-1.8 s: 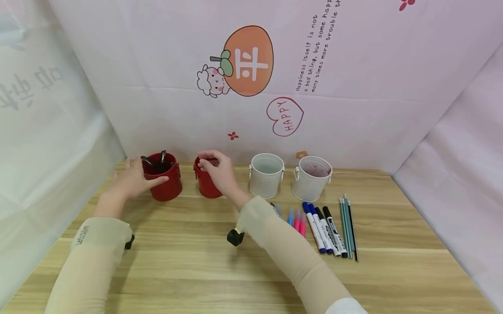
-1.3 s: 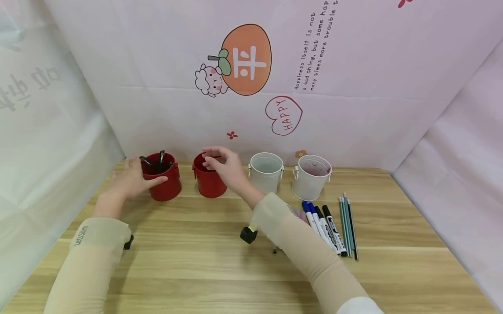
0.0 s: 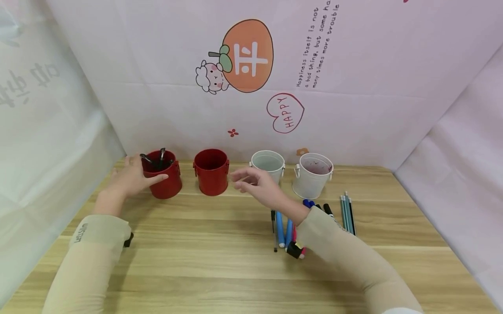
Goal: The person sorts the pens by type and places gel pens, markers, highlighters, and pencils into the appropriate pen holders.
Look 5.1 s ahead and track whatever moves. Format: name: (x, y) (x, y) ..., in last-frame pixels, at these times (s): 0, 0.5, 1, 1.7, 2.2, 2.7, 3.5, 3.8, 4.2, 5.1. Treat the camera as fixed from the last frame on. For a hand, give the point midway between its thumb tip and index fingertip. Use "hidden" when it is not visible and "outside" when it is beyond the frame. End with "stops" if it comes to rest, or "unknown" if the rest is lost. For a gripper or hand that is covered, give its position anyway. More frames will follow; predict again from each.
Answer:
black gel pen with clear barrel: (274, 228) (274, 228) (274, 228) (274, 228) (272, 225) (270, 225) (267, 223) (267, 223) (266, 221) (264, 217)
right hand: (239, 180) (255, 190) (266, 197) (274, 201) (274, 202) (268, 205) (262, 211) (262, 210) (262, 210) (258, 204)

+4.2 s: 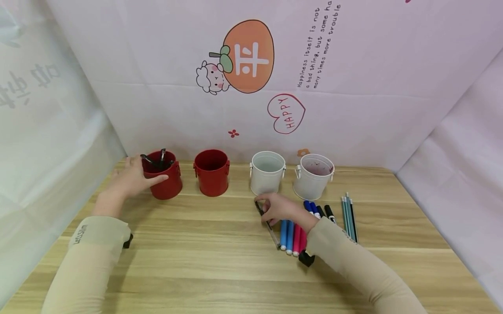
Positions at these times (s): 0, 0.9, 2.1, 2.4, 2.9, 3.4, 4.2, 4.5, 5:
black gel pen with clear barrel: (266, 224) (263, 220) (242, 193) (234, 183) (222, 169) (214, 162) (186, 152) (175, 159) (170, 165)
right hand: (263, 211) (259, 205) (240, 176) (235, 165) (228, 154) (221, 150) (196, 149) (183, 155) (185, 156)

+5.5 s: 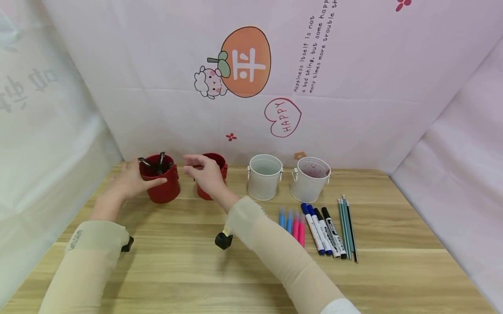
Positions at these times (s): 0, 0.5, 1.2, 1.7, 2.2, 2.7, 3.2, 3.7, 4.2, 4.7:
blue highlighter pen: (282, 219) (282, 219) (282, 219) (282, 219) (282, 219) (282, 219) (282, 219) (282, 219) (282, 219) (283, 231)
left hand: (158, 168) (156, 165) (171, 155) (186, 159) (200, 163) (210, 164) stops
right hand: (187, 163) (191, 163) (202, 161) (220, 165) (239, 173) (258, 183) (272, 192) (284, 198) (284, 202) (280, 205)

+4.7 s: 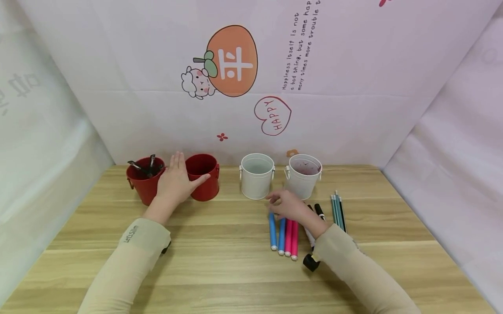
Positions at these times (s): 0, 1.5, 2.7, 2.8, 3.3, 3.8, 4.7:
blue highlighter pen: (273, 229) (271, 227) (270, 225) (270, 224) (269, 220) (263, 210) (240, 177)
right hand: (272, 204) (269, 208) (268, 210) (268, 208) (267, 202) (261, 190) (241, 156)

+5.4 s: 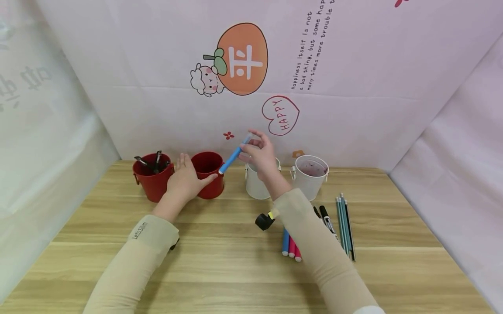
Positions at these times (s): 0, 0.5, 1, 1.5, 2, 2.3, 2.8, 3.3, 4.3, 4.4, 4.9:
blue highlighter pen: (235, 155) (230, 150) (221, 159) (213, 163) stops
right hand: (250, 137) (247, 137) (236, 147) (233, 152) (235, 154) (240, 158) (251, 174) (264, 187) (289, 200) stops

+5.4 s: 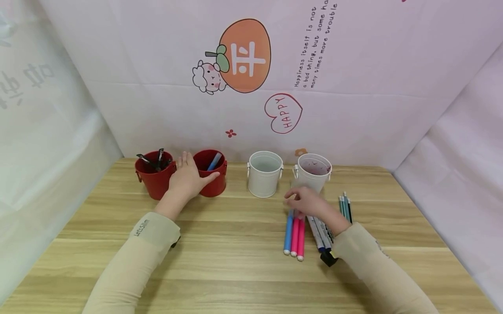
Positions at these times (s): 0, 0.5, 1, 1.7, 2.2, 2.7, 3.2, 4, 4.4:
blue highlighter pen: (288, 231) (285, 231) (283, 231) (282, 230) (282, 230) (283, 227) (286, 220) (279, 202) (263, 189)
right hand: (290, 201) (285, 204) (279, 205) (277, 214) (276, 215) (278, 211) (283, 200) (277, 182) (265, 169)

